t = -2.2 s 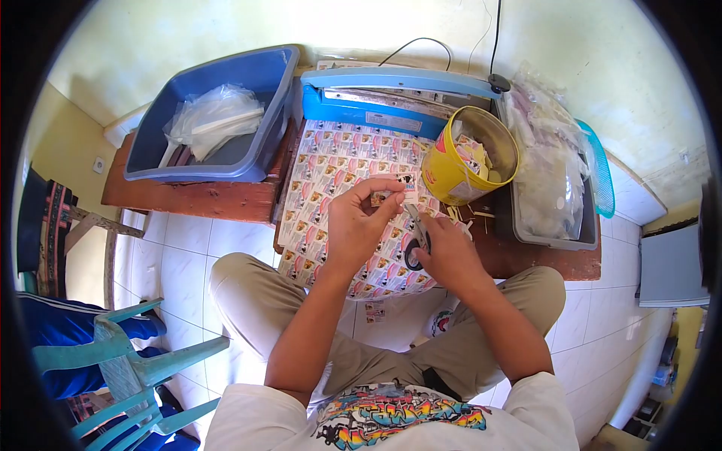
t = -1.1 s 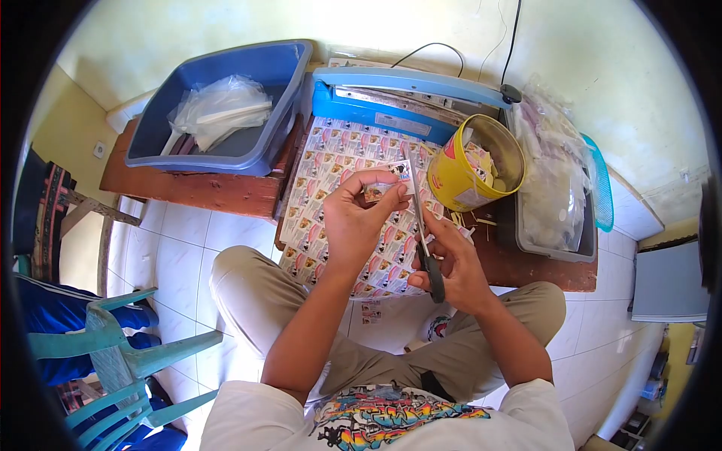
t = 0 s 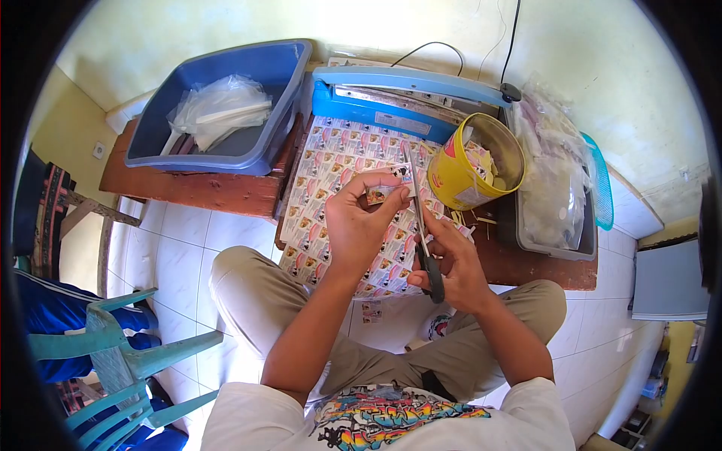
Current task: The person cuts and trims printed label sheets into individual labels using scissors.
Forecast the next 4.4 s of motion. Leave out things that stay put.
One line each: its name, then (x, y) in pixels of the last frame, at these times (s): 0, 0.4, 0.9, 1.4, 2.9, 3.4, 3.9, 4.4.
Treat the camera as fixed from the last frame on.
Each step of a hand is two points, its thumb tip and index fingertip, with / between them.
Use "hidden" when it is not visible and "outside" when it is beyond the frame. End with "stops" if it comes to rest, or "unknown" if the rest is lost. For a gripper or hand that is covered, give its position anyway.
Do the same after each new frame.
small pink printed label: (396, 179) (396, 179) (395, 180) (395, 179) (387, 168) (393, 166) stops
left hand: (403, 192)/(396, 181) (402, 191)/(396, 180) (403, 190)/(396, 180) (402, 191)/(396, 180) (383, 187)/(390, 176) (396, 187)/(395, 177) stops

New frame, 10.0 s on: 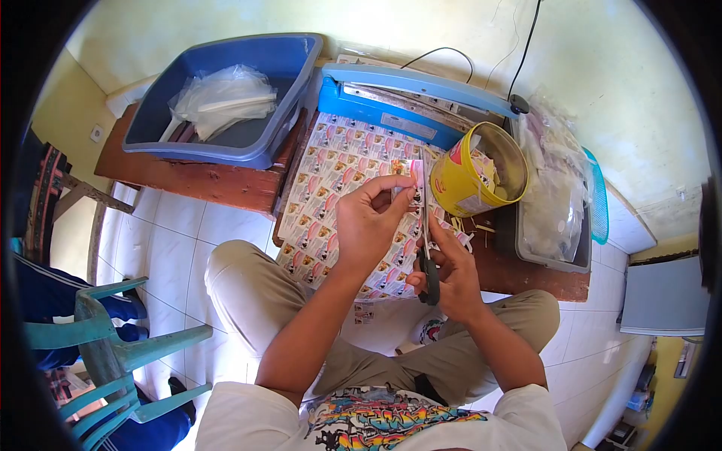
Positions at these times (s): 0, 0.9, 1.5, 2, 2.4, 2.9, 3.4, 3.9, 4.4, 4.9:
black-handled scissors: (426, 247) (429, 237) (413, 238) (413, 246) (419, 250) stops
small pink printed label: (408, 174) (406, 181) (408, 188) (413, 183) (436, 206) (495, 200) (512, 170) (511, 169) (511, 168) (503, 178)
left hand: (410, 191)/(411, 181) (410, 192)/(404, 171) (417, 198)/(396, 157) (417, 197)/(402, 163) (431, 199)/(415, 188) (484, 209)/(484, 168) (495, 184)/(499, 148) (491, 177)/(499, 156) stops
right hand: (403, 280)/(428, 211) (408, 268)/(432, 204) (422, 266)/(415, 224) (422, 258)/(420, 219) (446, 223)/(449, 198) (510, 206)/(508, 187) (528, 177)/(531, 161) (522, 179)/(529, 164) stops

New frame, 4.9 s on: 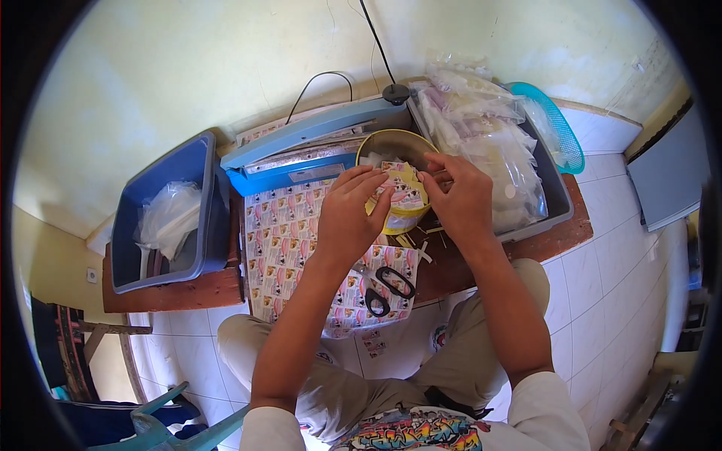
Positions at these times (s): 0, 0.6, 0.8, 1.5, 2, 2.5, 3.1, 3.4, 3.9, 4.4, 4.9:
small pink printed label: hidden hidden hidden (347, 247) (353, 246) (339, 235) (331, 256) (327, 253) (335, 249) (347, 255) (344, 246)
left hand: (389, 190)/(386, 175) (345, 224)/(342, 209) (328, 243)/(323, 230) (333, 244)/(335, 235) (345, 238)/(347, 230) (326, 227)/(327, 222) (314, 242)/(318, 233) (313, 246)/(315, 232) (319, 250)/(319, 234) (341, 258)/(338, 245) (337, 248)/(335, 237)
right hand: (425, 176)/(428, 155) (383, 213)/(377, 189) (356, 240)/(349, 217) (358, 256)/(354, 233) (361, 260)/(355, 242) (350, 254)/(346, 233) (342, 247)/(343, 236) (342, 244)/(344, 238) (345, 252)/(345, 234) (360, 259)/(359, 239) (356, 248)/(354, 230)

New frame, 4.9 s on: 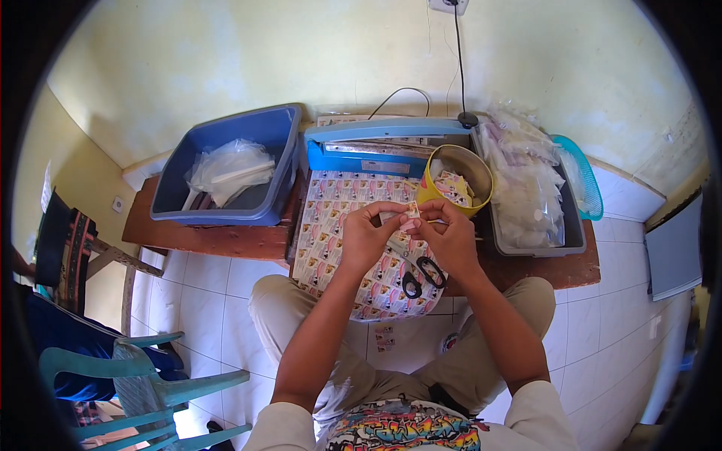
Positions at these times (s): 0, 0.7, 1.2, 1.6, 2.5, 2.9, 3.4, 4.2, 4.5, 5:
black-handled scissors: (412, 267) (412, 267) (407, 266) (406, 268) (411, 239) (411, 250) stops
small pink printed label: (410, 219) (395, 225) (388, 233) (384, 225) (379, 211) (378, 209) (381, 211) stops
left hand: (404, 219)/(403, 211) (396, 216)/(394, 209) (390, 229)/(388, 224) (385, 223)/(385, 219) (383, 206)/(381, 201) (385, 205)/(380, 200) (388, 211)/(382, 202) stops
right hand: (419, 222)/(421, 209) (409, 238)/(414, 221) (411, 273)/(414, 243) (415, 282)/(410, 248) (408, 268)/(412, 224) (399, 277)/(409, 228) stops

